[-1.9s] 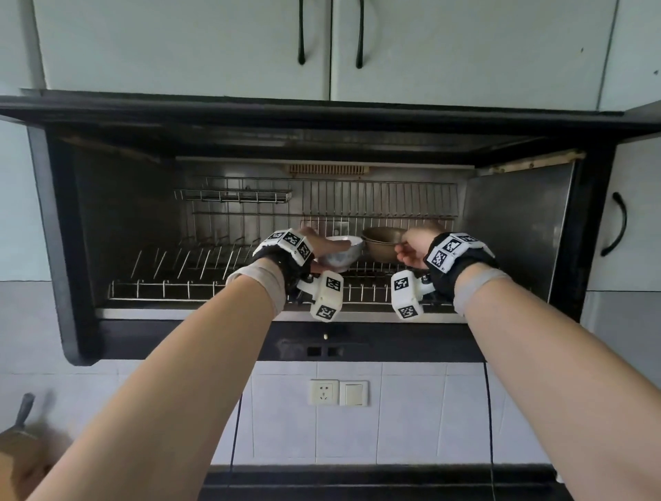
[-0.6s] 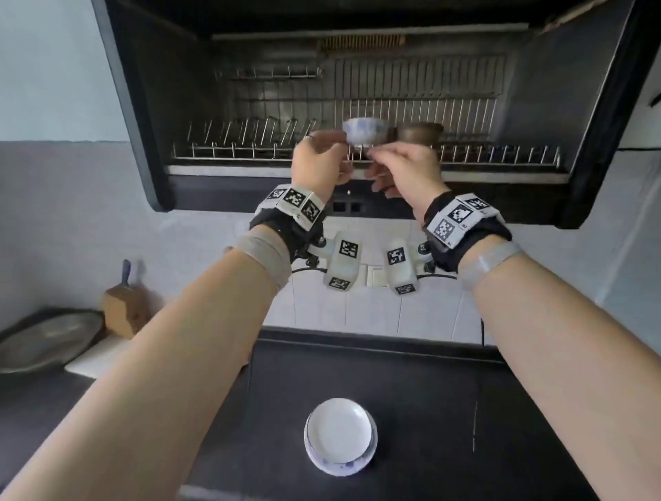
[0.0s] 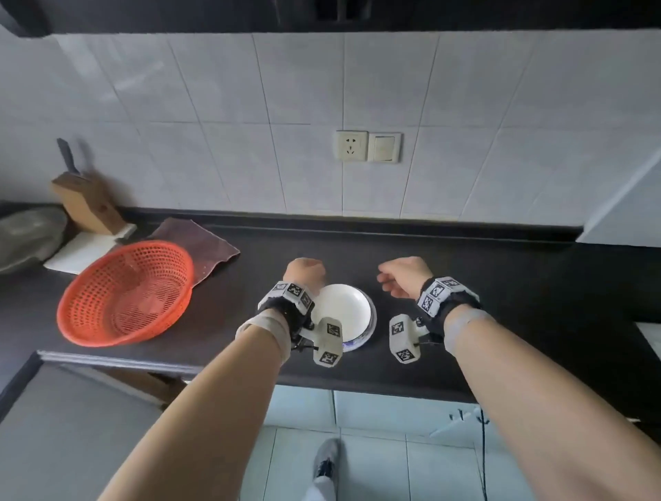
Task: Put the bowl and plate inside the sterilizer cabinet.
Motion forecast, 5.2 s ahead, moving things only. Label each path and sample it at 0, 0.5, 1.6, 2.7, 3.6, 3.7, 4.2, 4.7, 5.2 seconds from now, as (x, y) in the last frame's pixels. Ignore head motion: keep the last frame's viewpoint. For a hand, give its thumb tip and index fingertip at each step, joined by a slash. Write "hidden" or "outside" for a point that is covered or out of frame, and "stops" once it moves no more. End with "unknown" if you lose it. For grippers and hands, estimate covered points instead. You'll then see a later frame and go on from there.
white dish with dark rim: (343, 312) (336, 311) (307, 300) (323, 272) (325, 218) (313, 210) (251, 193) outside hidden
blue-patterned plate: (356, 342) (356, 342) (343, 318) (342, 306) (336, 244) (337, 242) (309, 246) (84, 59) outside
left hand: (320, 271)/(328, 270) (312, 319)/(313, 323) (289, 308)/(288, 312) (319, 315)/(309, 284) (322, 233)/(317, 219) (313, 224)/(306, 214) (256, 193)/(251, 189) outside unknown
right hand: (382, 267)/(380, 270) (360, 319)/(364, 323) (360, 326)/(368, 328) (367, 288)/(376, 280) (362, 245)/(372, 240) (362, 242)/(371, 238) (345, 216)/(342, 220) outside/(224, 32) outside

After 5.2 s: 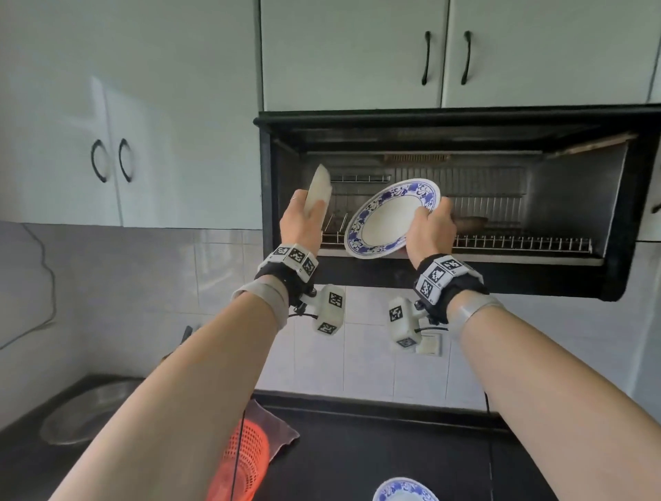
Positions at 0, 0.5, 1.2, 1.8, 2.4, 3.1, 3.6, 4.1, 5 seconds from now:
white dish with dark rim: (318, 193) (321, 180) (335, 179) (329, 199) (332, 206) (326, 210) stops
blue-patterned plate: (391, 219) (380, 199) (369, 200) (360, 212) (361, 210) (362, 204) stops
blue-patterned plate: (405, 493) (405, 493) (405, 493) (405, 493) (405, 493) (405, 493) (405, 493) outside (404, 409)
left hand: (319, 202)/(316, 202) (323, 187)/(319, 181) (331, 175)/(329, 171) (330, 198)/(321, 190) (331, 207)/(326, 195) (325, 277)/(329, 270) (363, 420)/(366, 416) outside (373, 391)/(369, 403)
right hand: (429, 208)/(430, 206) (408, 178)/(410, 175) (383, 168)/(389, 163) (369, 175)/(373, 176) (361, 171)/(377, 185) (370, 265)/(364, 276) (416, 430)/(410, 440) outside (430, 402)/(428, 400)

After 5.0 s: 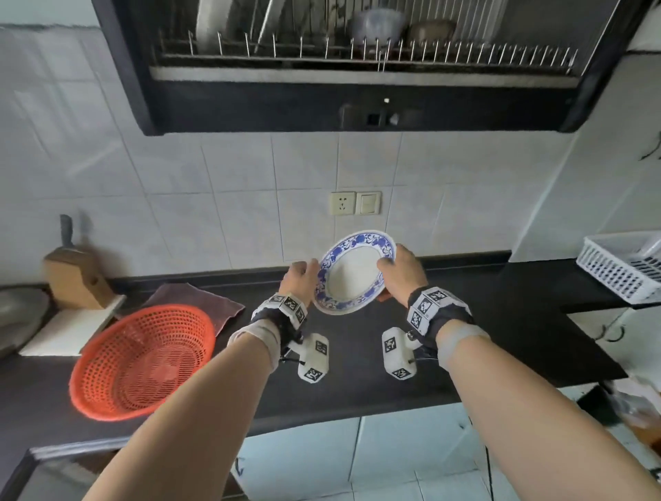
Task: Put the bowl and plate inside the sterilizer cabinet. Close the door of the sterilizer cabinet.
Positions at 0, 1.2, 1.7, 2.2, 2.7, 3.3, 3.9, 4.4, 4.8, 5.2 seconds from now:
blue-patterned plate: (353, 272) outside outside outside outside outside stops
left hand: (319, 260)/(315, 271) outside/(335, 23) outside/(323, 26) (320, 6)/(318, 30) (323, 9)/(320, 28) outside outside outside unknown
right hand: (381, 262)/(378, 260) outside outside outside outside outside outside outside unknown

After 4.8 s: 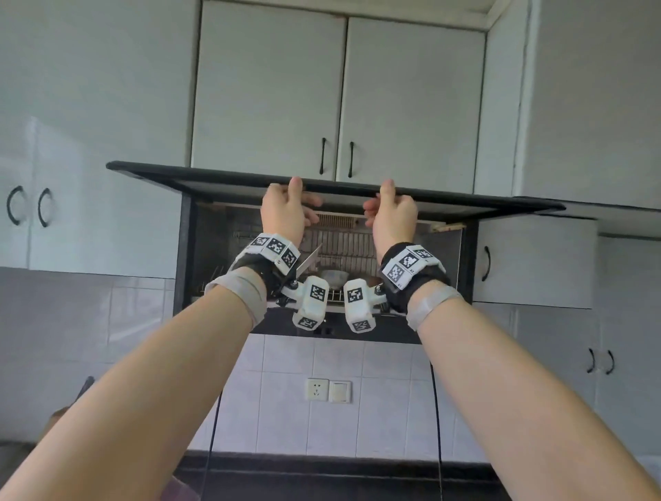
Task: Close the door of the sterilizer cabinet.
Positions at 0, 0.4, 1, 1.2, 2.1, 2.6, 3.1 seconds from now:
black sterilizer door with glass panel: (337, 194) (337, 192) (334, 185) (332, 193) (328, 258) (332, 260) (323, 257)
left hand: (294, 177)/(300, 187) (295, 172)/(301, 182) (286, 155)/(292, 167) (284, 172)/(292, 185) (279, 330)/(290, 342) (288, 335)/(293, 349) (290, 327)/(298, 341)
right hand: (393, 181)/(377, 197) (395, 176)/(380, 193) (399, 158)/(382, 179) (398, 175)/(382, 191) (367, 333)/(351, 347) (353, 346)/(344, 356) (349, 339)/(345, 347)

